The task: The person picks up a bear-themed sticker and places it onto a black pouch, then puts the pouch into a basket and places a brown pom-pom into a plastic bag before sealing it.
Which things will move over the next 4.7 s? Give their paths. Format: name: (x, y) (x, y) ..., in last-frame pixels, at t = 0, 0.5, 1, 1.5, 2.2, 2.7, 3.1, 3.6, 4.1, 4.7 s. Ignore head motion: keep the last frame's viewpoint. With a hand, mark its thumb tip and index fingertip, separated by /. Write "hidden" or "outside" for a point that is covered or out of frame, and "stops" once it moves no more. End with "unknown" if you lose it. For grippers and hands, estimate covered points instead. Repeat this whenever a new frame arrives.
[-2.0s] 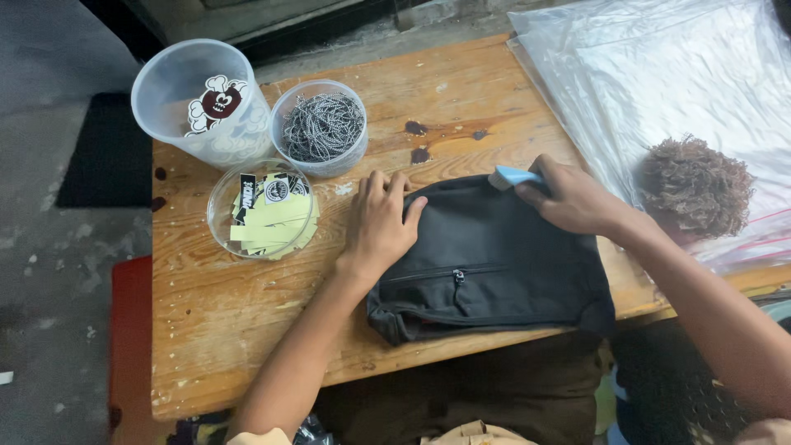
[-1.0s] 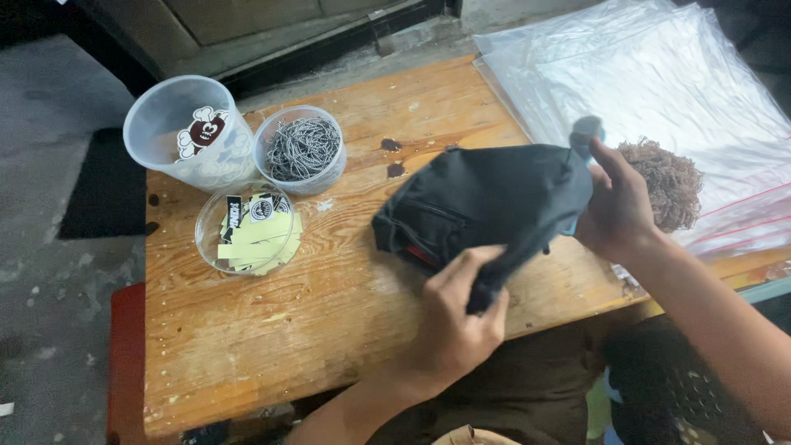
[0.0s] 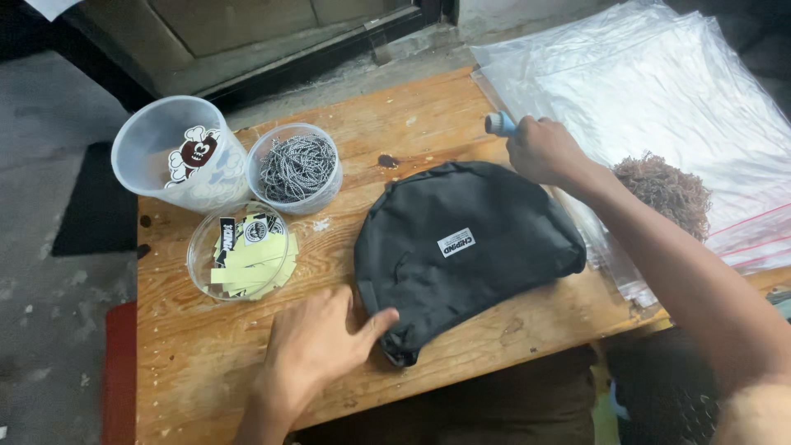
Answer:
small blue brush: (509, 127) (472, 83) (488, 93) stops
brown and white bear sticker tag: hidden hidden hidden hidden hidden (201, 156) (196, 158) (341, 225) (408, 248) (428, 269)
thin tag string loop: hidden hidden hidden hidden (217, 53) (276, 91) (322, 121) (379, 157) (462, 235) (461, 258)
left hand: (394, 313)/(349, 332) (397, 276)/(382, 245) (270, 225)/(269, 222) (189, 194)/(193, 195) (143, 212)/(157, 210) (186, 221)/(161, 190) (191, 224)/(165, 187) (346, 233)/(340, 236) (405, 262)/(416, 268) (428, 289)/(439, 268)
right hand: (515, 151)/(528, 149) (494, 93)/(493, 91) (304, 166)/(306, 160) (281, 174)/(287, 170) (199, 43)/(216, 44) (194, 176)/(201, 143) (180, 157)/(178, 128) (361, 194)/(373, 181) (469, 244)/(457, 222) (468, 270)/(466, 268)

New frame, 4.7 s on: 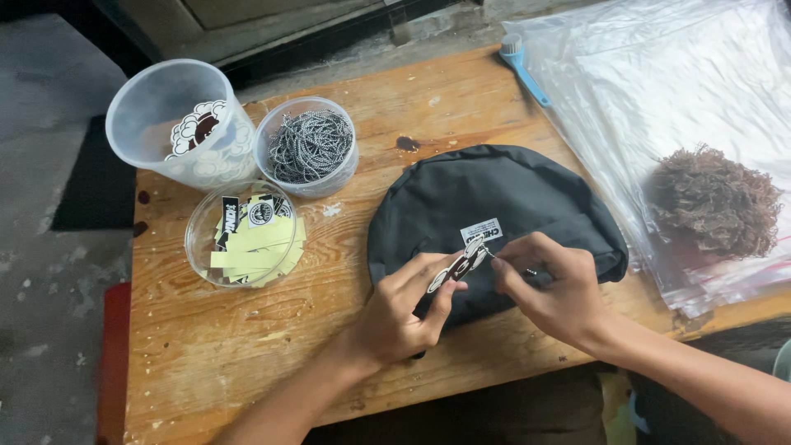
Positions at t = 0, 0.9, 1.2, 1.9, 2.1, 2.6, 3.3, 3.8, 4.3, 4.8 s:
brown and white bear sticker tag: (459, 266) (465, 274) (474, 274) (453, 267) (443, 260) (435, 222) (406, 251) (428, 261) (421, 259) (438, 269)
thin tag string loop: (492, 255) (494, 259) (487, 253) (506, 237) (493, 211) hidden hidden hidden hidden hidden
left hand: (458, 288)/(471, 265) (464, 292)/(480, 272) (461, 291)/(480, 272) (435, 281)/(462, 265) (418, 276)/(455, 256) (404, 330)/(402, 321) (395, 306)/(390, 295) (418, 347)/(412, 329) (408, 310)/(405, 308) (408, 295)/(404, 291)
right hand: (499, 268)/(498, 266) (502, 270)/(502, 270) (487, 277)/(490, 243) (519, 221)/(508, 217) (507, 198)/(495, 191) (439, 284)/(422, 292) (412, 284)/(416, 288) (431, 314)/(431, 314) (421, 305)/(424, 306) (433, 319)/(435, 323)

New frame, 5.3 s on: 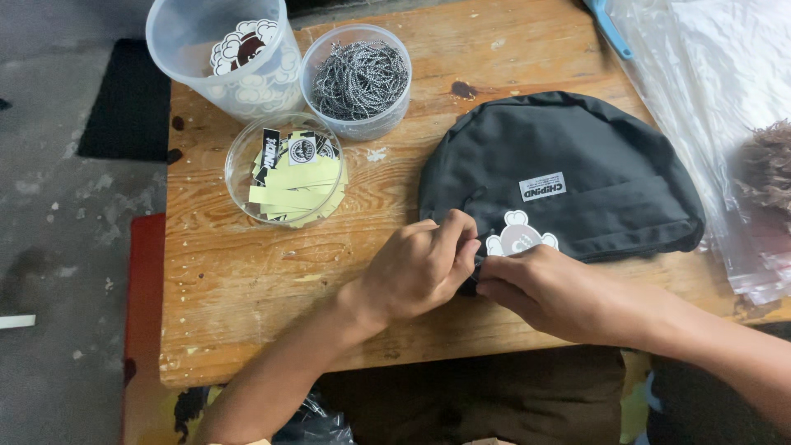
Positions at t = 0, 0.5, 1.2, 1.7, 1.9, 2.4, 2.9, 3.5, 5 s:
brown and white bear sticker tag: (520, 242) (523, 242) (524, 258) (525, 260) (525, 261) (512, 250) (510, 244) (519, 243) (513, 235)
left hand: (478, 248)/(473, 248) (481, 253)/(476, 252) (473, 248)/(471, 249) (475, 244)/(475, 243) (475, 239)/(477, 237) (475, 242)/(478, 232) (465, 236)/(469, 228) (468, 238)/(464, 235) (477, 245)/(471, 245)
right hand: (487, 292)/(484, 299) (477, 294)/(482, 294) (493, 265)/(491, 264) (488, 248)/(494, 257) (488, 249)/(478, 259) (479, 253)/(481, 262) (487, 249)/(474, 257) (489, 258)/(487, 256) (476, 275)/(484, 262)

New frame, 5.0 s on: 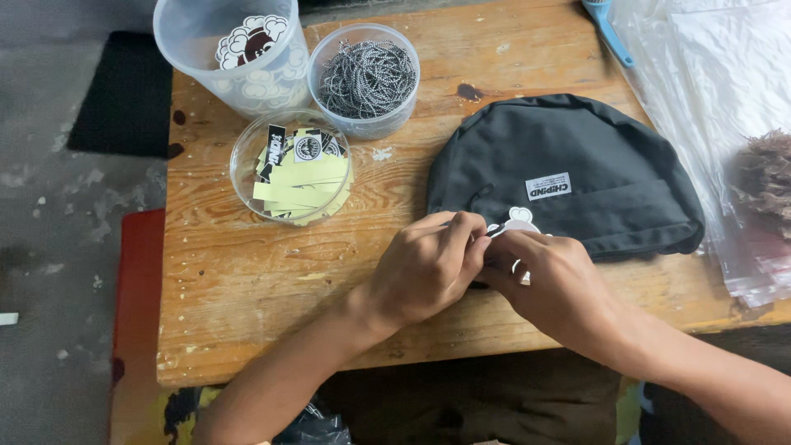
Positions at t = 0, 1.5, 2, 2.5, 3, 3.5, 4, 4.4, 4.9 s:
brown and white bear sticker tag: (519, 237) (525, 243) (520, 246) (518, 253) (512, 257) (508, 253) (504, 247) (504, 249) (493, 242)
thin tag string loop: hidden hidden hidden (490, 285) (502, 276) hidden hidden hidden (496, 252)
left hand: (488, 246)/(482, 245) (468, 300)/(468, 296) (469, 297)/(468, 292) (470, 300)/(467, 293) (471, 293)/(468, 288) (480, 295)/(476, 288) (471, 281)/(471, 277) (489, 272)/(477, 271) (492, 260)/(483, 266)
right hand: (481, 276)/(489, 263) (491, 312)/(490, 300) (500, 286)/(497, 287) (545, 299)/(523, 289) (527, 277)/(530, 278) (516, 261)/(501, 265) (522, 280)/(503, 283) (515, 260)/(507, 259) (509, 260)/(506, 256)

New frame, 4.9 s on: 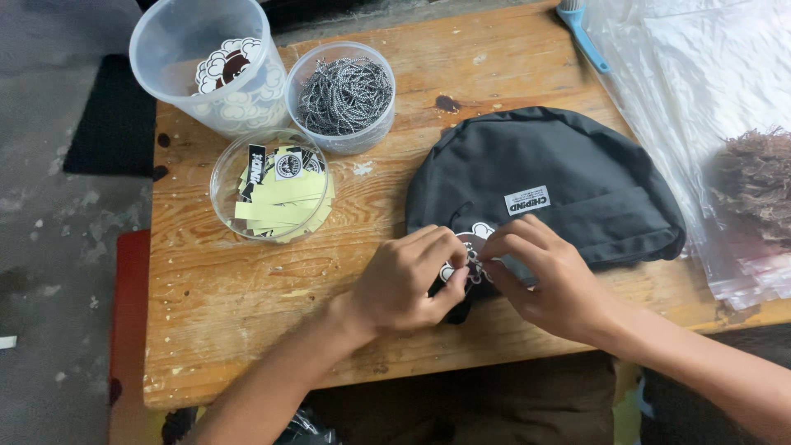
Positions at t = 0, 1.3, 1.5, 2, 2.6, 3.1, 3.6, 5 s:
brown and white bear sticker tag: (470, 253) (473, 257) (472, 258) (470, 268) (469, 267) (469, 276) stops
left hand: (468, 272)/(459, 278) (468, 283)/(462, 269) (465, 280)/(460, 269) (460, 286)/(461, 269) (466, 286)/(477, 285) (461, 280)/(452, 288) (468, 279)/(474, 282) (476, 279)/(469, 284)
right hand: (488, 270)/(484, 267) (480, 278)/(472, 276) (479, 282)/(473, 279) (480, 294)/(474, 299) (476, 286)/(480, 290) (482, 268)/(485, 271) (484, 279)/(480, 296) (481, 279)/(483, 283)

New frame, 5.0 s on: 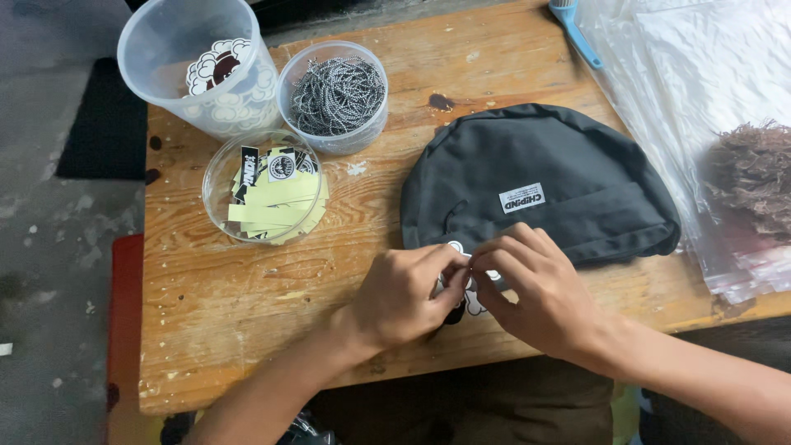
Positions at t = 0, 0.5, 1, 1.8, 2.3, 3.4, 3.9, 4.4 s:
black pouch: (538, 194) (538, 194) (538, 194) (538, 194) (538, 199) (605, 249) outside outside
brown and white bear sticker tag: (465, 277) (466, 277) (463, 277) (466, 278) (455, 243) (483, 248) outside outside
thin tag string loop: (468, 268) (468, 270) (467, 270) (455, 290) (447, 284) (444, 289) (683, 299) outside
left hand: (471, 277)/(463, 282) (469, 283)/(468, 286) (463, 277)/(467, 282) (451, 273)/(443, 276) (436, 262)/(426, 242) (474, 255)/(468, 213) (784, 295)/(761, 252) outside
right hand: (476, 276)/(477, 280) (472, 277)/(476, 281) (470, 277)/(471, 276) (470, 310)/(469, 253) (465, 285)/(460, 235) (723, 273)/(702, 240) outside outside

